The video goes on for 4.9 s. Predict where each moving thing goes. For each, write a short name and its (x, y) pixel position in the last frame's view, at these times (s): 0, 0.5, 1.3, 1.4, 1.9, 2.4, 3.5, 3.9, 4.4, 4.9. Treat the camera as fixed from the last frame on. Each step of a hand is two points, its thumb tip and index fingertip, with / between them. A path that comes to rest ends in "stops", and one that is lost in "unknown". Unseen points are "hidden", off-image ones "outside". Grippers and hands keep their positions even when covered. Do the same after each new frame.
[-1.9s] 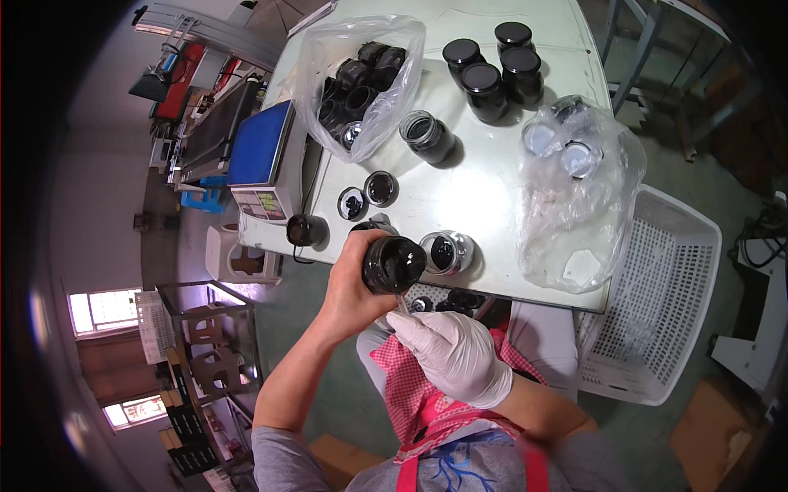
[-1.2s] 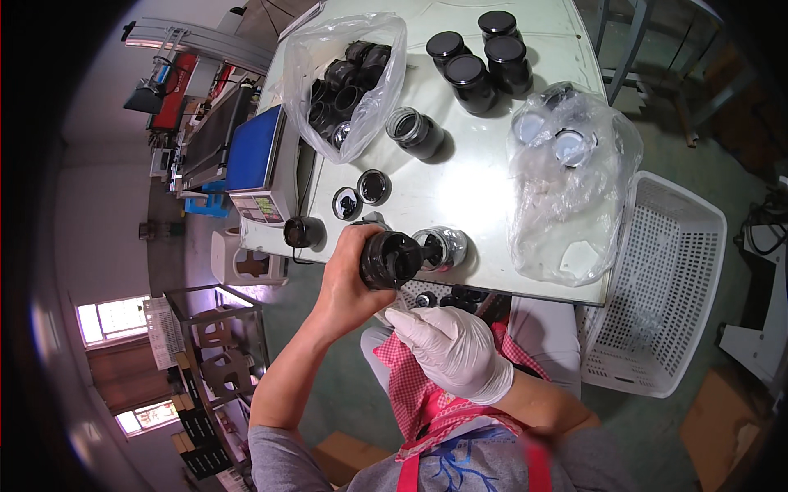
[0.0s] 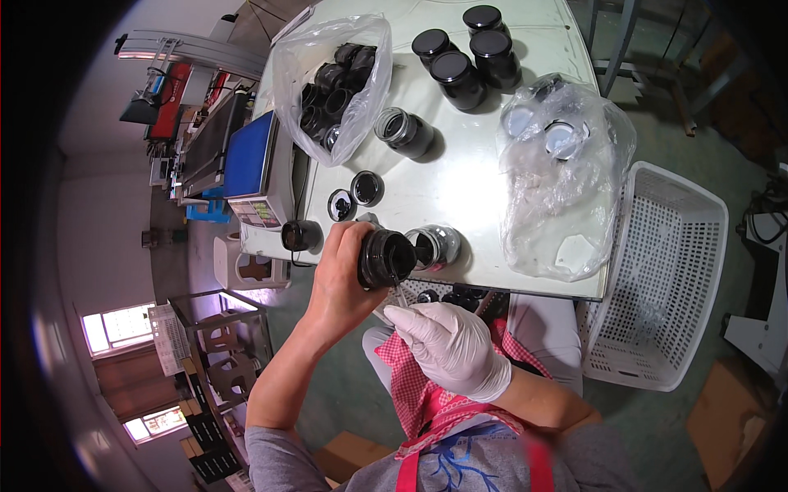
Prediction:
thin clear spatula: (399, 290) (401, 291) (413, 289) (413, 289) (419, 291) (423, 290) (428, 286) (432, 281) (416, 282) (425, 280)
left hand: (382, 278)/(374, 226) (380, 278)/(374, 225) (374, 274)/(375, 221) (371, 273)/(374, 220) (360, 270)/(376, 221) stops
right hand: (405, 333)/(392, 310) (404, 331)/(396, 312) (419, 333)/(413, 305) (420, 333)/(414, 304) (427, 332)/(420, 310) (432, 336)/(428, 307) (441, 328)/(436, 301) (446, 318)/(442, 297) (432, 313)/(425, 294) (439, 319)/(437, 299)

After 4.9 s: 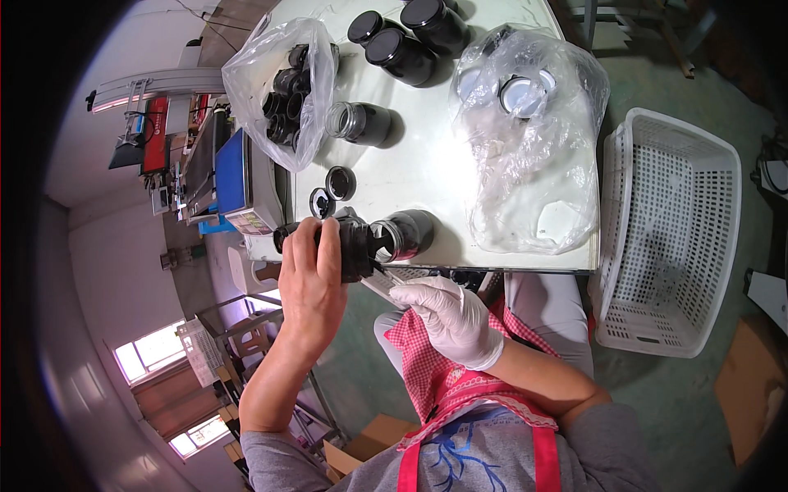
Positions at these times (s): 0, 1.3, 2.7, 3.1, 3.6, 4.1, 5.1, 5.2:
right hand: (409, 310)/(398, 292) (414, 301)/(403, 288) (417, 290)/(409, 289) (416, 294)/(412, 290) (427, 280)/(412, 286) (418, 292)/(412, 292) stops

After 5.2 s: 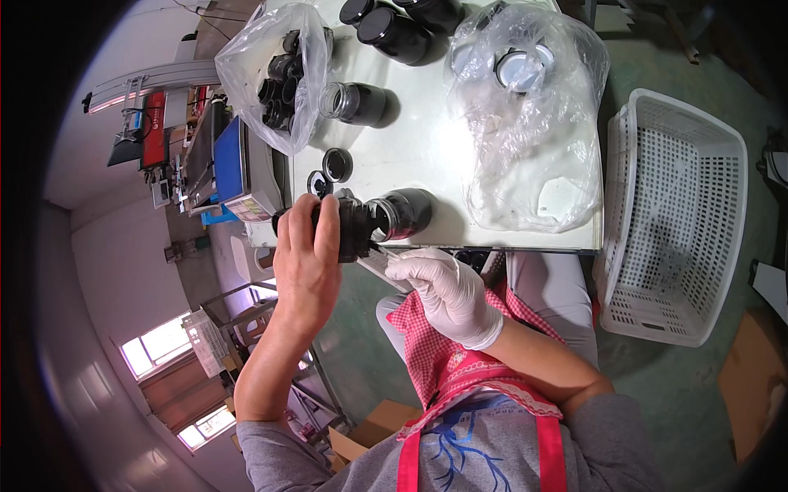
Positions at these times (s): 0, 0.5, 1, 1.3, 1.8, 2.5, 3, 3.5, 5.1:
right hand: (410, 275)/(399, 270) (412, 281)/(401, 272) (406, 289)/(395, 273) (403, 282)/(395, 273) (418, 270)/(407, 264) (425, 266)/(416, 266) (425, 241)/(409, 250) (399, 273)/(397, 264) (406, 274)/(402, 267)

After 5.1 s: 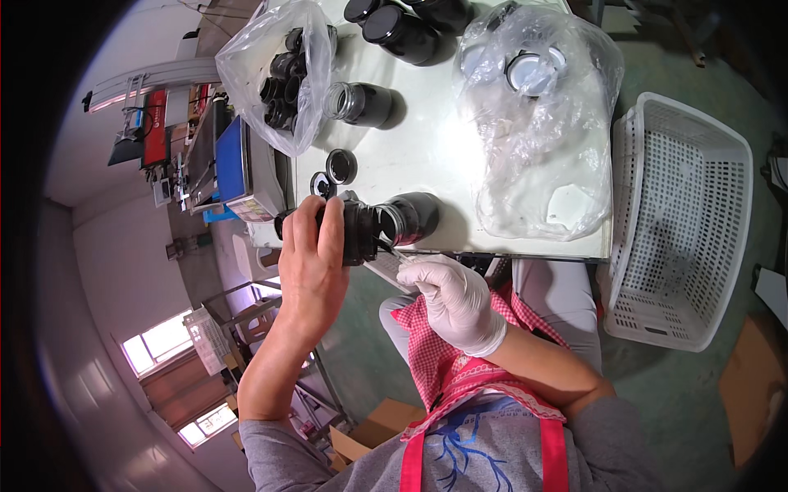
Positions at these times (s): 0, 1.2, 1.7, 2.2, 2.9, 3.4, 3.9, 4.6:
right hand: (414, 281)/(410, 274) (413, 286)/(404, 278) (410, 289)/(402, 280) (422, 291)/(415, 283) (421, 296)/(417, 287) (419, 291)/(413, 280) (405, 296)/(399, 283) (404, 298)/(400, 286)

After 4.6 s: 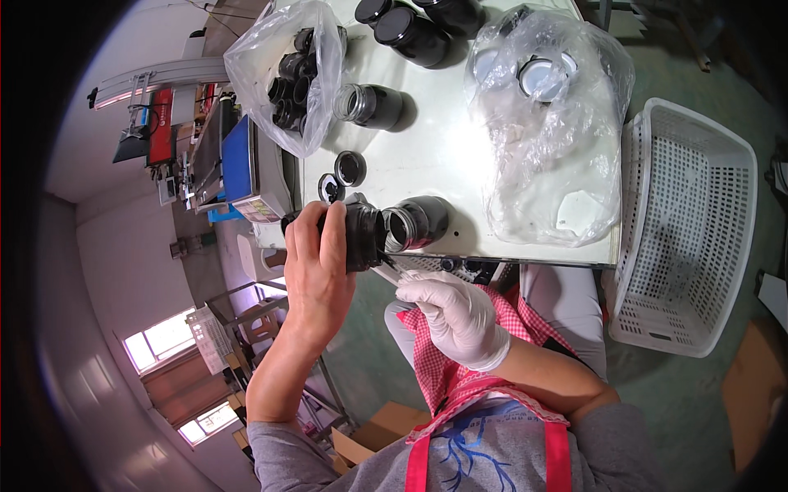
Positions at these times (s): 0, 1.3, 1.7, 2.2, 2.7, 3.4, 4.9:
thin clear spatula: (394, 266) (402, 265) (401, 269) (401, 268) (404, 268) (399, 269) (328, 267)
left hand: (342, 252)/(342, 200) (344, 253)/(341, 199) (341, 253)/(339, 199) (344, 253)/(341, 200) (344, 254)/(339, 201) (347, 254)/(340, 202) (378, 256)/(337, 220)
right hand: (413, 303)/(409, 291) (424, 298)/(419, 286) (422, 309)/(419, 296) (422, 307)/(417, 292) (425, 309)/(420, 296) (415, 310)/(414, 297) (324, 300)/(309, 282)

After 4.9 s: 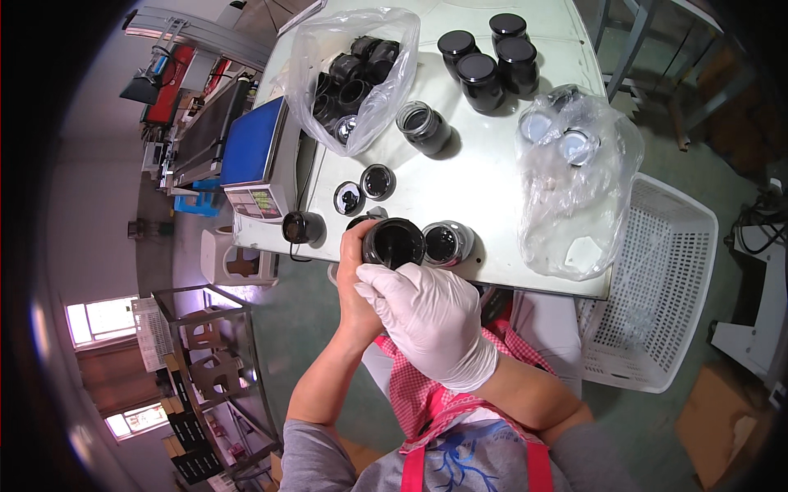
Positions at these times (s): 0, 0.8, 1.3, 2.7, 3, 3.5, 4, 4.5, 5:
dark jar of black paste: (393, 245) (374, 274) (331, 346) (309, 346) (311, 347) (338, 353) (343, 367) (342, 372) (356, 386)
thin clear spatula: (392, 260) (340, 292) (315, 360) (309, 362) (311, 364) (342, 372) (350, 386) (346, 390) (342, 424)
clear glass jar: (448, 244) (448, 244) (454, 237) (248, 150) (227, 174) stops
left hand: (412, 266)/(377, 223) (418, 296)/(392, 259) (365, 357)/(323, 324) (325, 345)/(296, 336) (327, 344)/(295, 334) (359, 355)/(318, 341) (365, 370)/(322, 356) (365, 373)/(321, 360) (377, 389)/(326, 372)
right hand: (373, 294)/(371, 270) (482, 290)/(514, 225) (453, 258)/(470, 191) (251, 161)/(261, 126) (272, 209)/(245, 185) (480, 374)/(466, 359) (472, 386)/(460, 377) (471, 390)/(459, 378) (359, 438)/(330, 425)

